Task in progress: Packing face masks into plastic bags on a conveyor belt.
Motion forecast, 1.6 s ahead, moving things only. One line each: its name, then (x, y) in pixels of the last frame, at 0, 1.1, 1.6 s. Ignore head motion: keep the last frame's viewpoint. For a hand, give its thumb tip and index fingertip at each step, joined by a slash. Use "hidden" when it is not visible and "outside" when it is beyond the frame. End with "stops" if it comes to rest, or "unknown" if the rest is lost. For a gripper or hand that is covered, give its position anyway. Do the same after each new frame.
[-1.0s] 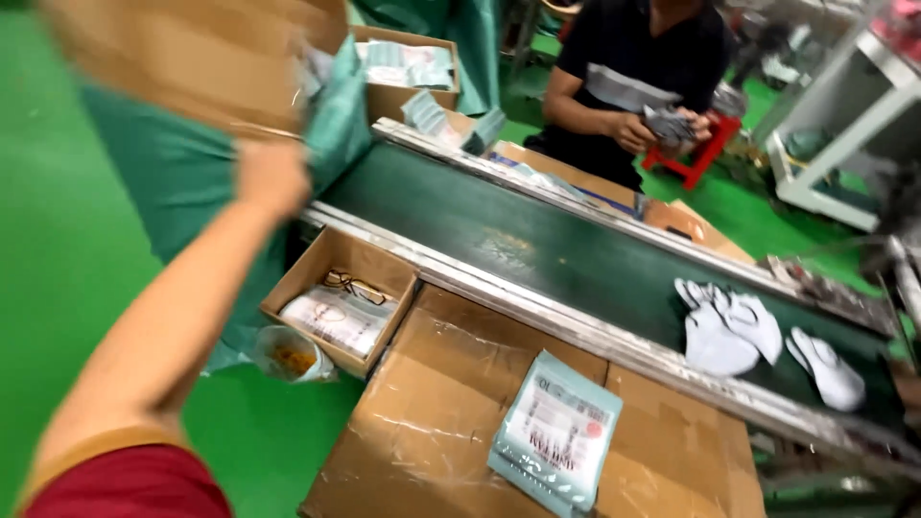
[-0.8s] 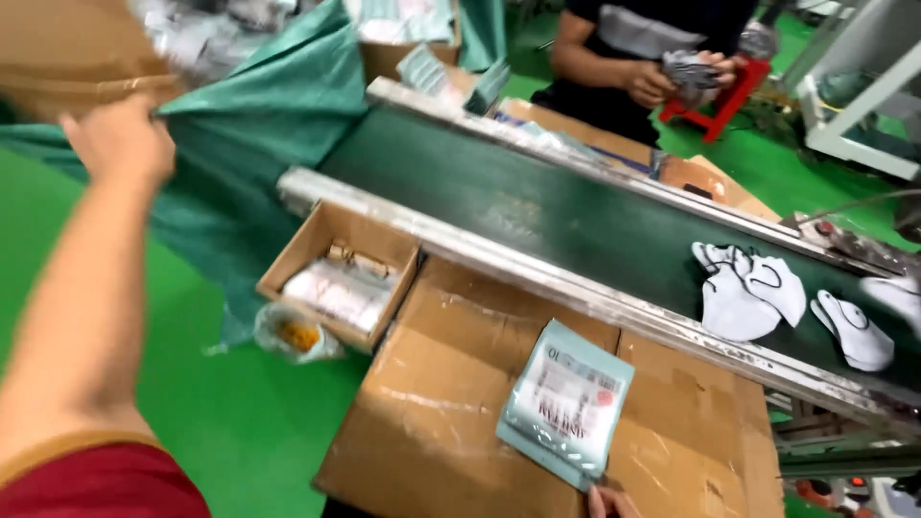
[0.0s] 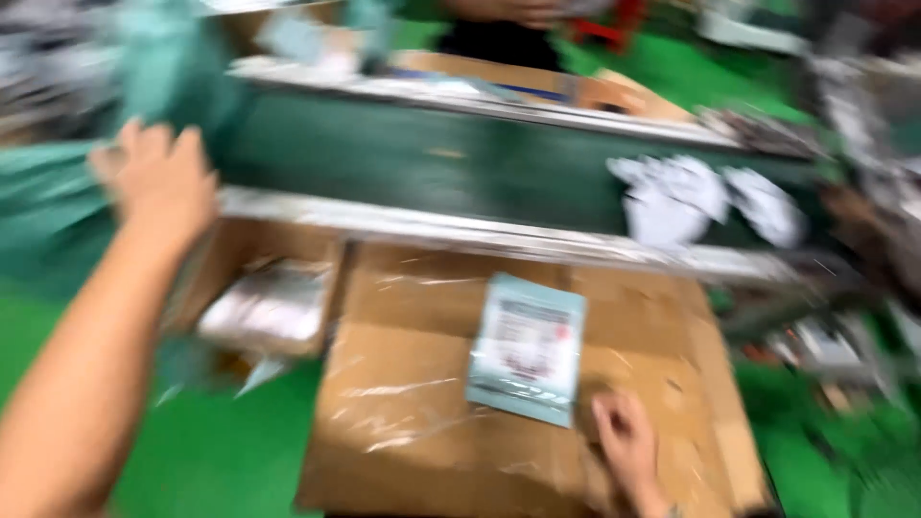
large green woven sack: (94, 165) (276, 104) (276, 104)
bunch of white face masks with black ear loops: (672, 199) (703, 196) (726, 191)
left hand: (212, 180)/(190, 136) (629, 206)/(622, 214) (643, 186)/(586, 176)
right hand: (600, 407)/(602, 404) (682, 215)/(691, 210) (705, 213)/(730, 201)

